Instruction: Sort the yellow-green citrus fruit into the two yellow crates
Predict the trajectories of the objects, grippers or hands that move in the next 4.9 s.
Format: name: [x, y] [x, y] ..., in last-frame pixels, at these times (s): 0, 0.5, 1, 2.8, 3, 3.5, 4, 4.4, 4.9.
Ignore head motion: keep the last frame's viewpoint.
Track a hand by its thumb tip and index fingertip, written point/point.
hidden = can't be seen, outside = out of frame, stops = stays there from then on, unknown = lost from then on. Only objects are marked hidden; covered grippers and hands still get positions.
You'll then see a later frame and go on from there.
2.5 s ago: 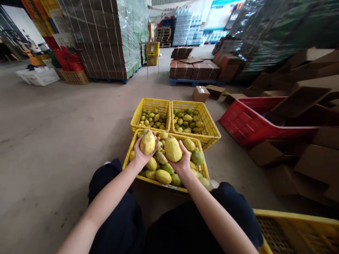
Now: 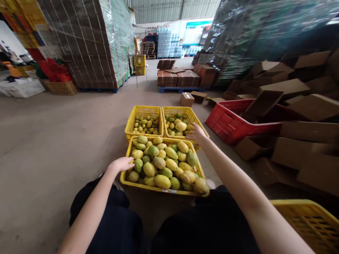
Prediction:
round pale green citrus fruit: [142, 140] [142, 140] [141, 139] [208, 155] [209, 157] [205, 155] [200, 151] [193, 150] [176, 154]
pear-shaped yellow citrus fruit: hidden hidden hidden hidden hidden hidden hidden [162, 144] [148, 148]
left hand: [135, 166]/[134, 164] [127, 168]/[130, 166] [122, 170]/[132, 164] [149, 172]/[150, 168] [149, 174]/[151, 167] [163, 164]/[163, 163] [174, 158]/[176, 151] [161, 139]/[166, 143] [143, 139]/[149, 136]
right hand: [188, 128]/[185, 128] [165, 154]/[166, 152] [142, 143]/[144, 137] [213, 148]/[203, 145] [213, 148]/[204, 146] [210, 147]/[202, 145] [201, 142]/[196, 142] [197, 141]/[191, 142] [179, 144]/[174, 145]

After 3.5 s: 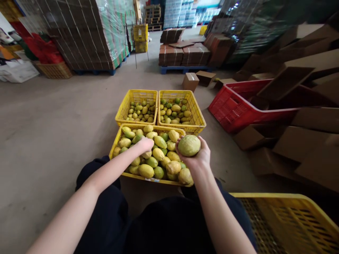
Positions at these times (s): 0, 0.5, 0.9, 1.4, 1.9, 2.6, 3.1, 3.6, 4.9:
round pale green citrus fruit: [189, 145] [182, 141] [176, 139] [157, 144] [162, 142] [156, 144] [157, 143] [154, 142] [154, 145]
pear-shaped yellow citrus fruit: hidden hidden [147, 132] [129, 136] [140, 140] [142, 141] stops
left hand: [149, 152]/[150, 151] [161, 146]/[165, 139] [145, 126]/[152, 131] [124, 127]/[130, 124] [135, 130]/[140, 126] [138, 132]/[146, 128] [136, 131]/[146, 128] [142, 138]/[141, 131] [138, 134]/[145, 128]
right hand: [198, 137]/[190, 134] [187, 131]/[182, 131] [183, 129]/[178, 130] [164, 132]/[158, 133] [167, 132]/[164, 130] [161, 134]/[158, 134] [163, 133]/[162, 134] [153, 141]/[162, 135] [156, 139]/[160, 137]

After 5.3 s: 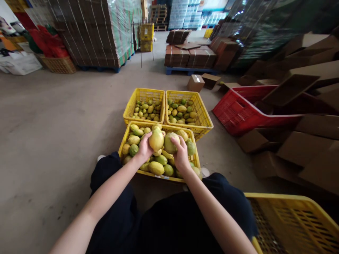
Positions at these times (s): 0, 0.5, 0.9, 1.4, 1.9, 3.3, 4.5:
round pale green citrus fruit: [171, 143] [172, 142] [171, 144] [167, 144] [167, 135] [152, 134] [135, 132]
pear-shaped yellow citrus fruit: [156, 140] [157, 139] [157, 140] [151, 140] [151, 138] [166, 137] [157, 136]
left hand: [153, 132]/[159, 129] [155, 136]/[156, 130] [154, 136]/[156, 129] [148, 129]/[158, 127] [147, 128]/[154, 126] [148, 124]/[152, 124] [129, 128]/[133, 121]
right hand: [171, 137]/[172, 136] [168, 137]/[173, 136] [168, 138]/[172, 136] [171, 137]/[170, 139] [169, 133]/[168, 126] [173, 130]/[169, 127] [161, 127]/[157, 130]

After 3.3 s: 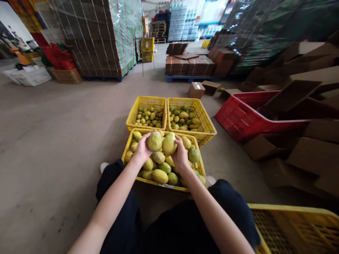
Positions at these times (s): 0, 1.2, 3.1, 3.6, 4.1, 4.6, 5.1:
round pale green citrus fruit: [155, 141] [138, 139] hidden hidden hidden hidden hidden
pear-shaped yellow citrus fruit: [169, 144] [160, 143] hidden hidden hidden hidden hidden
left hand: [151, 132]/[155, 131] [132, 135]/[135, 129] [164, 131]/[163, 131] [136, 167]/[135, 159] [132, 180]/[133, 176] [131, 178]/[130, 175] [142, 173]/[141, 167]
right hand: [176, 138]/[172, 135] [163, 134]/[159, 138] [168, 180]/[167, 174] [169, 175]/[171, 169] [161, 165]/[163, 159] [158, 163]/[158, 154] [156, 161]/[157, 154]

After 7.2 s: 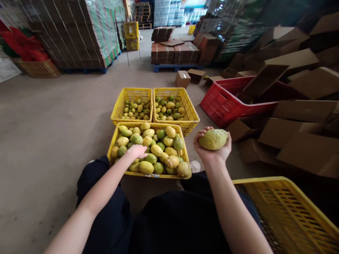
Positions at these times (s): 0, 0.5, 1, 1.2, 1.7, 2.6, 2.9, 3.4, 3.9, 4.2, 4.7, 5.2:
bumpy yellow-green citrus fruit: [213, 139] [226, 142] [219, 142] [212, 141] [192, 136] [170, 136] [163, 136] [165, 131] [156, 132] [155, 131] [160, 130] [161, 129]
smooth green citrus fruit: [151, 159] [151, 159] [151, 159] [151, 159] [150, 156] [154, 134] [150, 132] [142, 133] [141, 129] [141, 127] [147, 124] [147, 131]
left hand: [147, 154]/[145, 150] [153, 162]/[152, 154] [154, 163]/[150, 156] [155, 162]/[150, 154] [152, 153]/[151, 154] [154, 132]/[154, 131] [149, 130]/[152, 125] [137, 122]/[145, 121] [136, 120]/[145, 115] [138, 118]/[144, 112] [144, 120]/[147, 117] [143, 121]/[147, 121]
right hand: [228, 129]/[214, 128] [238, 135]/[227, 131] [232, 135]/[220, 131] [224, 132]/[212, 130] [201, 129]/[192, 125] unknown

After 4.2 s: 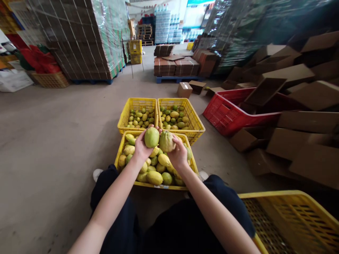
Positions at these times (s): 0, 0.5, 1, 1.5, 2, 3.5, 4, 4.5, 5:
bumpy yellow-green citrus fruit: [167, 141] [170, 140] [172, 139] [170, 139] [175, 140] [168, 138] [174, 140] [172, 142] [163, 150]
smooth green citrus fruit: [151, 137] [158, 134] [157, 141] [149, 137] [158, 153] [158, 169] stops
large oval yellow citrus fruit: [155, 178] [155, 178] [155, 178] [155, 178] [155, 178] [153, 135] [157, 140] [155, 143] hidden
left hand: [148, 128]/[154, 123] [154, 130]/[156, 127] [153, 131]/[156, 131] [144, 125]/[156, 132] [161, 154]/[158, 150] [149, 131]/[152, 125] [158, 145]/[156, 130] [156, 140]/[156, 135] unknown
right hand: [172, 138]/[172, 135] [176, 134]/[175, 133] [177, 134]/[177, 133] [175, 133]/[172, 134] [180, 135]/[177, 134] [169, 137]/[170, 130] [168, 143]/[175, 131] [165, 143]/[171, 133] [160, 142]/[160, 143]

